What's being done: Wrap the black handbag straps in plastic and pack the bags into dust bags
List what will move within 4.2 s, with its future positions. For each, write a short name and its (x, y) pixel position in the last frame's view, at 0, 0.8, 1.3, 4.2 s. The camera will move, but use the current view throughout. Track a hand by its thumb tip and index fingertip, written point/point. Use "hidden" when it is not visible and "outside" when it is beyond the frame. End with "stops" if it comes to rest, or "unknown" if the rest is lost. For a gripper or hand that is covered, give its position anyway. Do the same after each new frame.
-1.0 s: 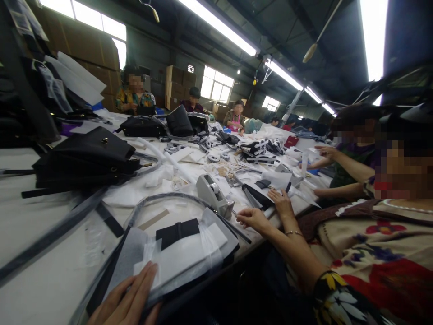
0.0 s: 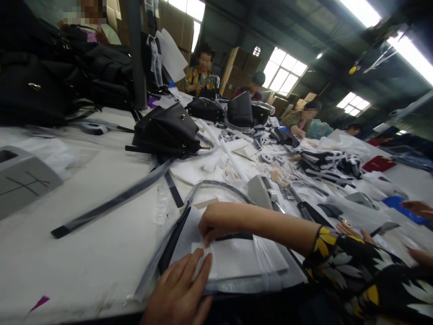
black handbag in white protective wrap: (227, 256) (227, 256) (227, 256) (223, 223)
plastic-wrapped black strap: (216, 183) (216, 183) (216, 183) (283, 157)
piece of clear tape: (206, 247) (205, 231) (206, 240) hidden
left hand: (208, 287)/(212, 259) (202, 284)/(210, 260) (202, 285)/(210, 262) (212, 165)/(204, 170)
right hand: (206, 244)/(207, 240) (203, 225)/(204, 217) (202, 234)/(197, 216) (365, 162)/(338, 151)

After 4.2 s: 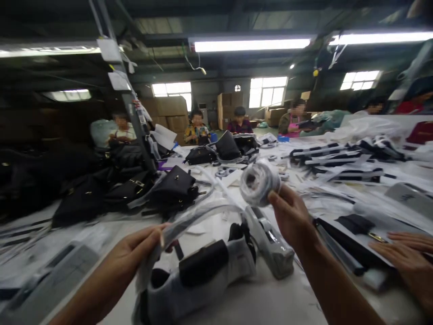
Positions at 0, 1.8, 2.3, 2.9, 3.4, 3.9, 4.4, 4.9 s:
black handbag in white protective wrap: (200, 273) (190, 288) stops
plastic-wrapped black strap: (258, 184) hidden hidden (183, 233) (183, 245) (186, 242) (193, 240) (196, 251)
small paper band: hidden hidden (295, 242) (275, 275) (201, 262) (175, 235) (175, 235) (197, 264)
right hand: (265, 196)/(255, 188) (302, 261)/(303, 259) (293, 247)/(297, 242) (267, 265)/(255, 252) (199, 264)/(200, 260) (198, 254)/(187, 252) (198, 250)/(190, 252) (207, 282)/(202, 246)

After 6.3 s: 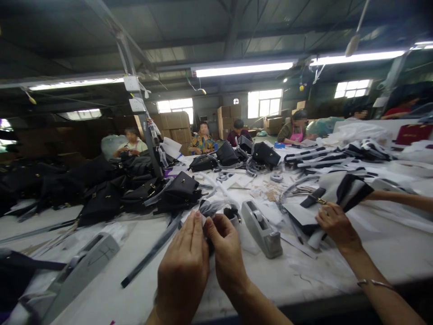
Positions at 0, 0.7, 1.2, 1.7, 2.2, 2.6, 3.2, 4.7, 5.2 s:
plastic-wrapped black strap: (202, 217) (196, 219) (198, 224) (197, 225) (207, 221) (207, 224) (199, 219) stops
small paper band: (194, 218) (195, 222) (196, 223) (195, 224) (202, 221) (201, 225) (195, 220) (197, 207) (197, 207)
piece of clear tape: hidden hidden hidden (282, 257) (208, 232) (203, 227) (200, 222) hidden hidden
left hand: (201, 234)/(200, 215) (199, 225)/(193, 217) (198, 226)/(191, 217) (197, 226)/(190, 218) (202, 224)/(198, 217) (201, 231)/(197, 221) (194, 222)/(197, 216) unknown
right hand: (206, 220)/(206, 224) (227, 215)/(223, 213) (268, 217)/(266, 224) (278, 245)/(279, 251) (211, 227)/(211, 235) (202, 225)/(207, 238) (204, 218)/(209, 238) (264, 183)/(266, 181) (250, 172)/(251, 171)

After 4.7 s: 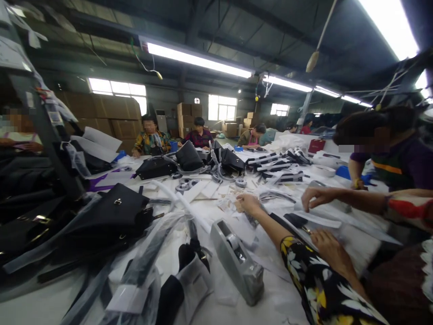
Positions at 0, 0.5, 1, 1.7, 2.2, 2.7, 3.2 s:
plastic-wrapped black strap: (132, 289) (132, 289) (132, 289) (132, 289) (132, 289) (132, 289) (141, 289)
brown hang tag with string: hidden (223, 193) (202, 168) outside hidden outside outside
right hand: (235, 195)/(237, 192) (219, 181)/(219, 180) (202, 152)/(202, 155) (259, 269)/(215, 205) unknown

